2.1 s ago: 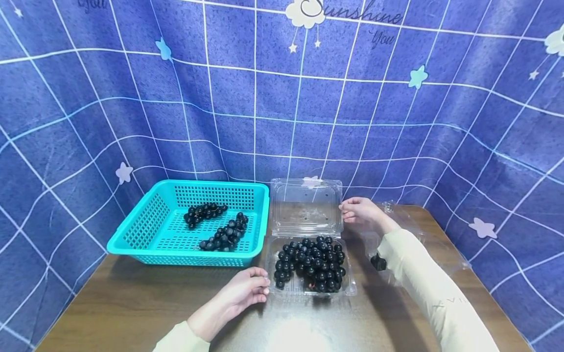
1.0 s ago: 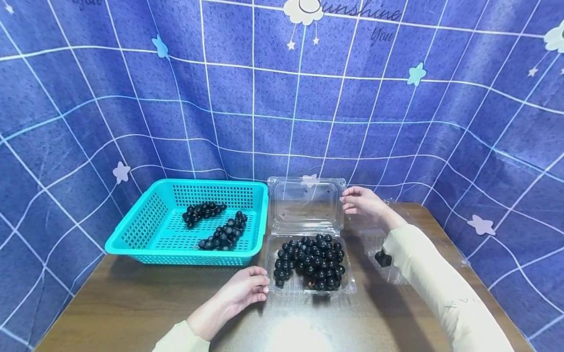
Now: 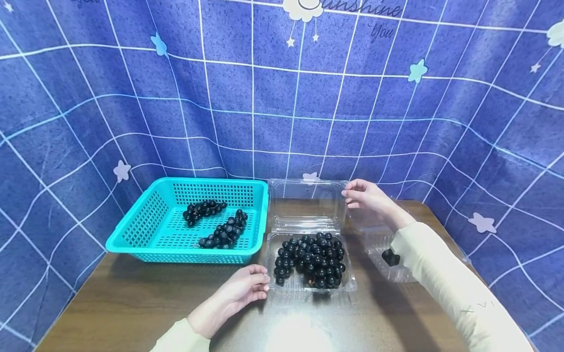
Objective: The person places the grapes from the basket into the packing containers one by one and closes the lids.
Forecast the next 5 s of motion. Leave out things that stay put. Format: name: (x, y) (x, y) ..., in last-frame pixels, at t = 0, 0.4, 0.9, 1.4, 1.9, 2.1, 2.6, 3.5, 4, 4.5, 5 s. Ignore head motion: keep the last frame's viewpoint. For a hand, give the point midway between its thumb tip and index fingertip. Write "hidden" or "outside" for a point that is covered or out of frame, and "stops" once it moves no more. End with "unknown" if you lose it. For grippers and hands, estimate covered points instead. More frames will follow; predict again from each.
clear clamshell container filled with grapes: (308, 242) (308, 242) (309, 243) (309, 243) (309, 246) (308, 247) (309, 249) (310, 255) stops
right hand: (338, 192) (338, 191) (338, 191) (340, 193) (342, 199) (344, 202) (347, 210) (348, 230) (349, 242) (348, 256) (349, 268)

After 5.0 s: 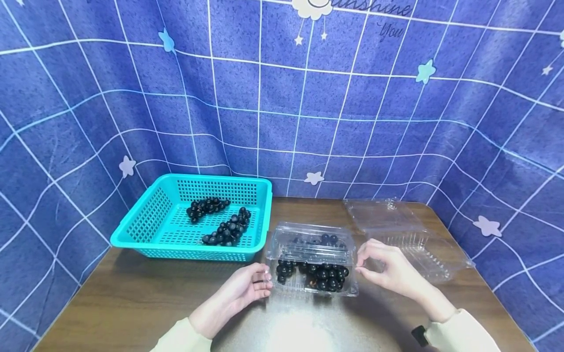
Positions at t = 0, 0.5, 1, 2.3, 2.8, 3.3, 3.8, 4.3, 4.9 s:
right hand: (353, 268) (350, 281) (349, 288) (348, 294) (348, 286) (353, 268) (350, 269) (348, 275) (347, 279)

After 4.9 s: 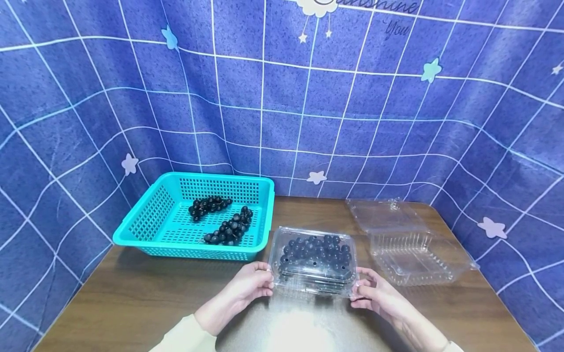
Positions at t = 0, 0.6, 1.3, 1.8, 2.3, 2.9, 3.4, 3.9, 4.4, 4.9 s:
left hand: (266, 274) (267, 276) (267, 277) (268, 276) (268, 275) (269, 276) (267, 275) (261, 276) (254, 261) (246, 256)
right hand: (350, 280) (348, 286) (348, 286) (348, 284) (347, 282) (348, 281) (353, 277) (357, 275) (349, 272) (335, 278)

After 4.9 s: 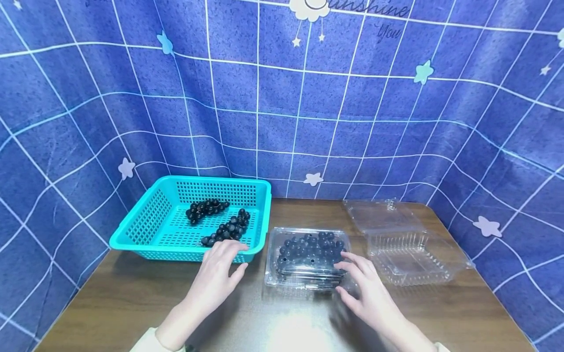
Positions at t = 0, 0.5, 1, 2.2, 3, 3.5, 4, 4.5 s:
clear clamshell container filled with grapes: (309, 259) (309, 259) (309, 259) (308, 255) (307, 243) (307, 237) (308, 228) (308, 223)
right hand: (332, 278) (320, 282) (318, 283) (317, 275) (315, 262) (316, 254) (316, 245) (316, 238)

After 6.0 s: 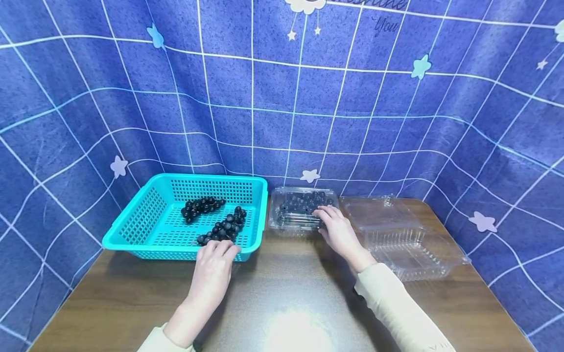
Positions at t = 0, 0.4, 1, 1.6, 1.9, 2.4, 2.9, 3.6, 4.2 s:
right hand: (311, 221) (311, 218) (310, 215) (309, 213) (311, 213) (319, 208) (333, 199) (362, 190) (385, 194)

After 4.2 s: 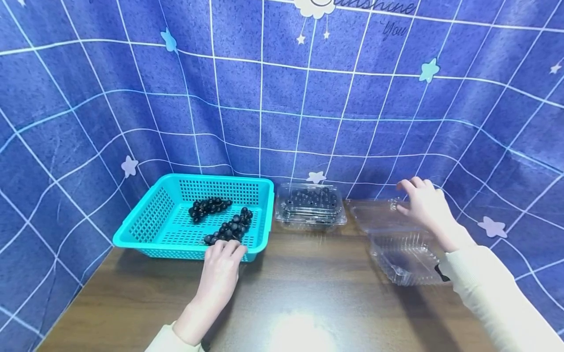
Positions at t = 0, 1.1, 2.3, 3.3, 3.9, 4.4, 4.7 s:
right hand: (392, 197) (430, 215) (441, 237) (443, 247) (435, 253) stops

